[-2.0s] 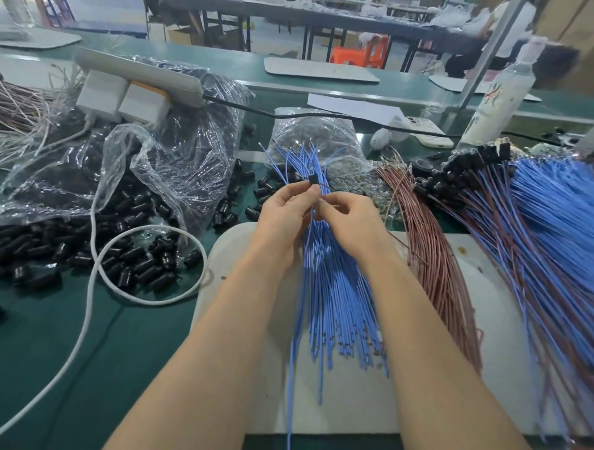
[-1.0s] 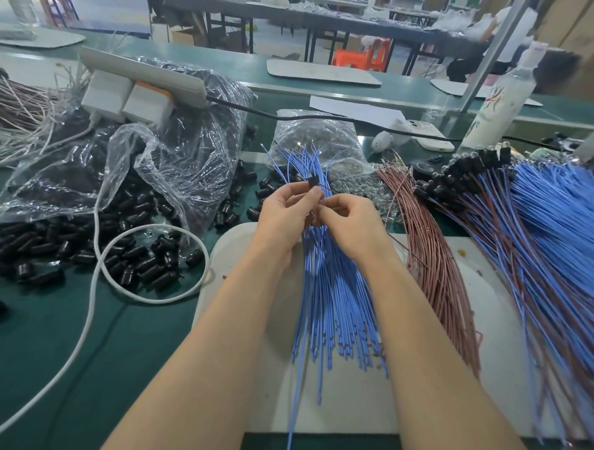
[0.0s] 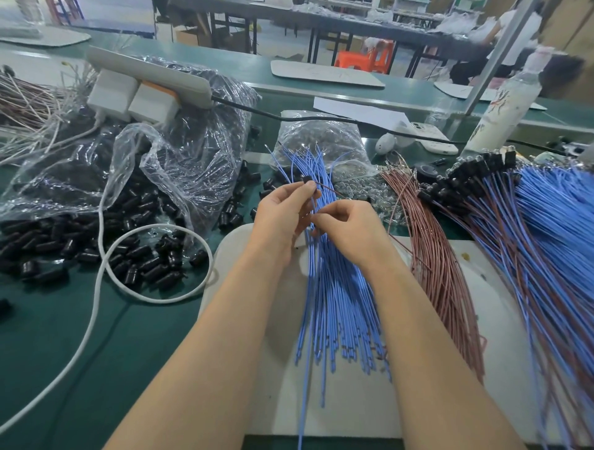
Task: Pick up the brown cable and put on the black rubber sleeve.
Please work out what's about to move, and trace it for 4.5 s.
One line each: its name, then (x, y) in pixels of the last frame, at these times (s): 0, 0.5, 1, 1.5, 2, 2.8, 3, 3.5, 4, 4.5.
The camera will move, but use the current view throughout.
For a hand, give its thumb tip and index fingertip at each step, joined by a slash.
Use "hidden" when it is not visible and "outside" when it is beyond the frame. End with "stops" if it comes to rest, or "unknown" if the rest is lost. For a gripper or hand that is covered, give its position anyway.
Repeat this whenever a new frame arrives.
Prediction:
black rubber sleeve: (307, 183) (321, 189) (307, 187) (292, 186) (322, 191) (361, 213) (340, 206) (356, 215) (339, 206) (334, 199)
blue cable: (309, 327) (311, 328) (311, 327) (278, 318) (292, 326) (303, 338) (296, 333) (297, 340) (286, 325) (281, 325)
brown cable: hidden hidden hidden (396, 281) (400, 293) (341, 297) (309, 296) (375, 199) (410, 185) (408, 160)
left hand: (314, 184)/(315, 188) (325, 192)/(324, 193) (309, 185)/(315, 191) (292, 180)/(299, 187) (320, 188)/(328, 193) (358, 214)/(364, 217) (340, 206)/(345, 210) (349, 213)/(356, 215) (337, 208)/(345, 207) (332, 204)/(335, 201)
right hand: (316, 217)/(322, 225) (325, 205)/(321, 211) (308, 214)/(307, 222) (385, 215)/(388, 218) (399, 181)/(399, 182) (360, 190)/(353, 193) (375, 197)/(361, 187) (415, 177)/(437, 165) (416, 168)/(397, 178) (374, 178)/(365, 178)

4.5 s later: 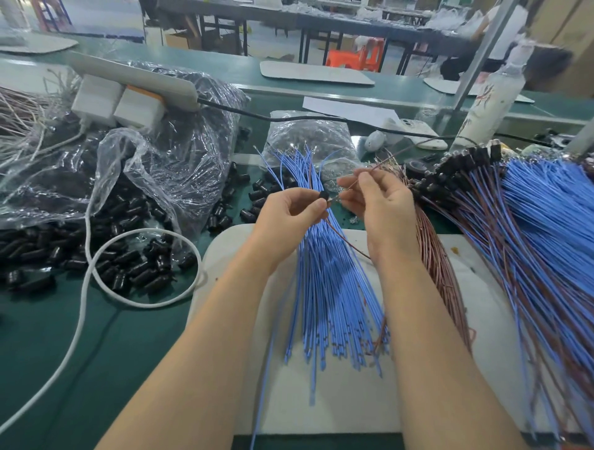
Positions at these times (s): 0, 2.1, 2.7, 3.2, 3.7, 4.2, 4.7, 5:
black rubber sleeve: (324, 198) hidden hidden (287, 180) (273, 178) (313, 184) (303, 174) (298, 169)
blue cable: (275, 325) hidden hidden (293, 319) (284, 316) (294, 322) (286, 313) (283, 309)
brown cable: (394, 156) (288, 229) (306, 254) (296, 328) (364, 337) (323, 331) (317, 322) (312, 318)
right hand: (362, 175)/(353, 175) (237, 293)/(231, 297) (308, 206)/(310, 218) (293, 263)/(297, 276) (291, 243)/(282, 234) (306, 203)/(309, 221) (299, 220)/(298, 233) (291, 226)/(295, 237)

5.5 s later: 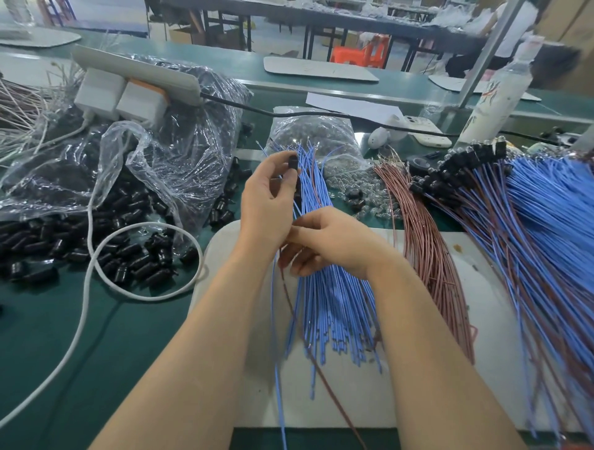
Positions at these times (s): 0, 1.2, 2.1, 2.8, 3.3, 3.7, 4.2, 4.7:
black rubber sleeve: (292, 163) (310, 188) hidden (304, 191) (309, 194) (317, 202) (316, 199) (306, 186)
blue cable: (273, 302) (270, 322) (244, 440) (243, 440) (244, 441) hidden hidden hidden
brown cable: (291, 306) (286, 320) (266, 361) (268, 344) (265, 354) (251, 366) (256, 366) (261, 340)
small clear indicator bulb: hidden (321, 185) hidden (315, 186) (322, 191) (329, 196) (330, 193) (333, 187)
left hand: (290, 171)/(300, 154) (306, 197)/(320, 182) (306, 196)/(309, 202) (305, 190)/(312, 193) (303, 192)/(308, 191) (317, 205)/(323, 198) (315, 202)/(319, 194) (305, 193)/(307, 182)
right hand: (280, 234)/(278, 249) (324, 186)/(324, 181) (307, 187)/(313, 188) (324, 188)/(319, 179) (330, 188)/(322, 185) (334, 199)/(330, 192) (333, 193)/(327, 186) (333, 188)/(333, 183)

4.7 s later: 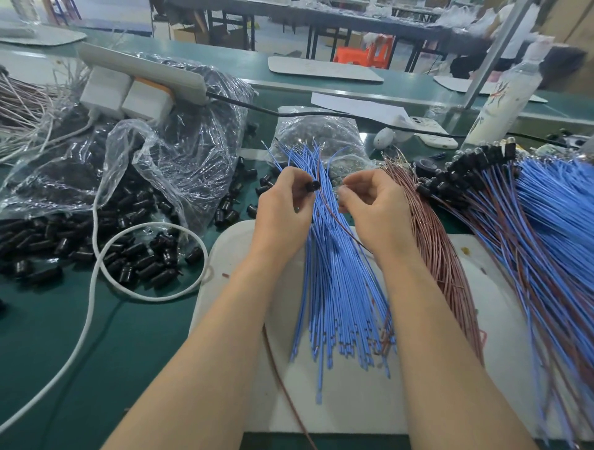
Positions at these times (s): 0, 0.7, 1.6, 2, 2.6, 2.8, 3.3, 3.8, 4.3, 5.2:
black rubber sleeve: (313, 186) hidden (314, 196) (312, 196) (324, 199) (317, 196) (316, 194) (318, 198) (322, 204) (324, 205)
blue cable: hidden hidden hidden hidden (247, 249) (247, 248) (248, 244) (241, 245) (234, 253) (238, 262)
brown cable: (266, 341) (268, 362) (267, 359) (266, 364) (259, 385) (261, 372) (263, 360) (263, 372) (261, 381) (254, 422)
small clear indicator bulb: (340, 187) hidden (327, 191) (322, 193) (334, 193) (336, 188) (327, 192) (332, 195) (337, 201) (338, 195)
left hand: (312, 193)/(314, 182) (322, 202)/(321, 186) (309, 199)/(309, 201) (308, 198)/(308, 200) (322, 204)/(324, 198) (312, 203)/(317, 198) (311, 200)/(322, 193) (313, 201)/(321, 191) (319, 205)/(323, 195) (325, 206)/(328, 202)
right hand: (340, 189)/(340, 183) (323, 188)/(329, 187) (335, 188)/(330, 180) (332, 194)/(323, 189) (341, 192)/(332, 186) (342, 188)/(334, 179) (332, 188)/(330, 183) (336, 188)/(335, 193) (337, 195)/(338, 199) (343, 185)/(333, 194)

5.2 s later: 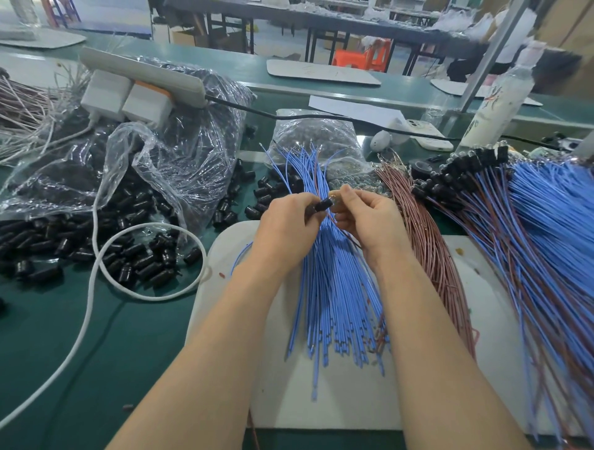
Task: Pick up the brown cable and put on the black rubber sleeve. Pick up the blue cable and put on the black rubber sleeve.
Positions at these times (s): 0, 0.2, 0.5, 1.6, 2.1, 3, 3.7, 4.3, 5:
black rubber sleeve: (321, 206) (322, 207) (323, 205) (341, 194) (323, 202) (326, 201) (327, 198) (449, 25) (491, 166)
blue cable: (236, 263) (235, 264) (230, 270) (264, 325) hidden hidden hidden (556, 161) (556, 306)
brown cable: (251, 419) (251, 417) (250, 424) (268, 325) hidden hidden hidden (555, 162) (560, 307)
small clear indicator bulb: (334, 197) (332, 202) (335, 198) (346, 182) hidden hidden hidden (463, 5) hidden
left hand: (322, 208)/(325, 204) (320, 209)/(327, 202) (321, 208)/(327, 205) (331, 208)/(333, 211) (332, 206)/(327, 202) (334, 203)/(325, 203) (333, 201)/(326, 203) (480, 16)/(467, 32) (498, 197)/(506, 202)
right hand: (340, 187)/(330, 195) (331, 195)/(328, 197) (332, 195)/(329, 199) (352, 180)/(341, 181) (321, 192)/(324, 196) (330, 186)/(330, 193) (335, 181)/(331, 190) (517, 175)/(495, 184) (535, 214)/(535, 206)

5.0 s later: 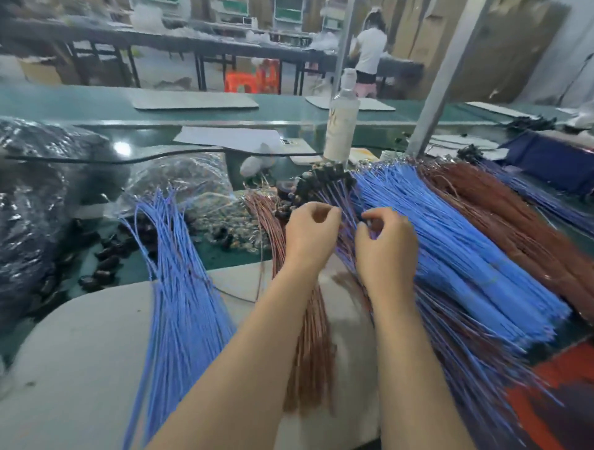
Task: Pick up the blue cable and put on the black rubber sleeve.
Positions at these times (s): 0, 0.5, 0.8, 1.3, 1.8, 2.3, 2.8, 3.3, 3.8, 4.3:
black rubber sleeve: hidden hidden hidden hidden hidden hidden (90, 213) (128, 247) (131, 241) (135, 244)
blue cable: hidden hidden hidden hidden hidden hidden (163, 303) (198, 318) (214, 302) (230, 196)
left hand: (335, 211)/(340, 214) (24, 210)/(24, 200) outside (30, 221)/(27, 207) (23, 206)/(27, 195) (35, 212)/(33, 203) (88, 208)/(95, 206) (119, 236)/(123, 244) (136, 248)/(125, 238) (140, 249)/(137, 237)
right hand: (364, 220)/(364, 212) (123, 261)/(105, 252) (98, 259)/(100, 247) (92, 239)/(102, 235) (128, 241)/(133, 228) (109, 233)/(129, 222) (112, 197)/(116, 203) (145, 288)/(173, 281) (184, 235)/(179, 251) (222, 196)/(221, 194)

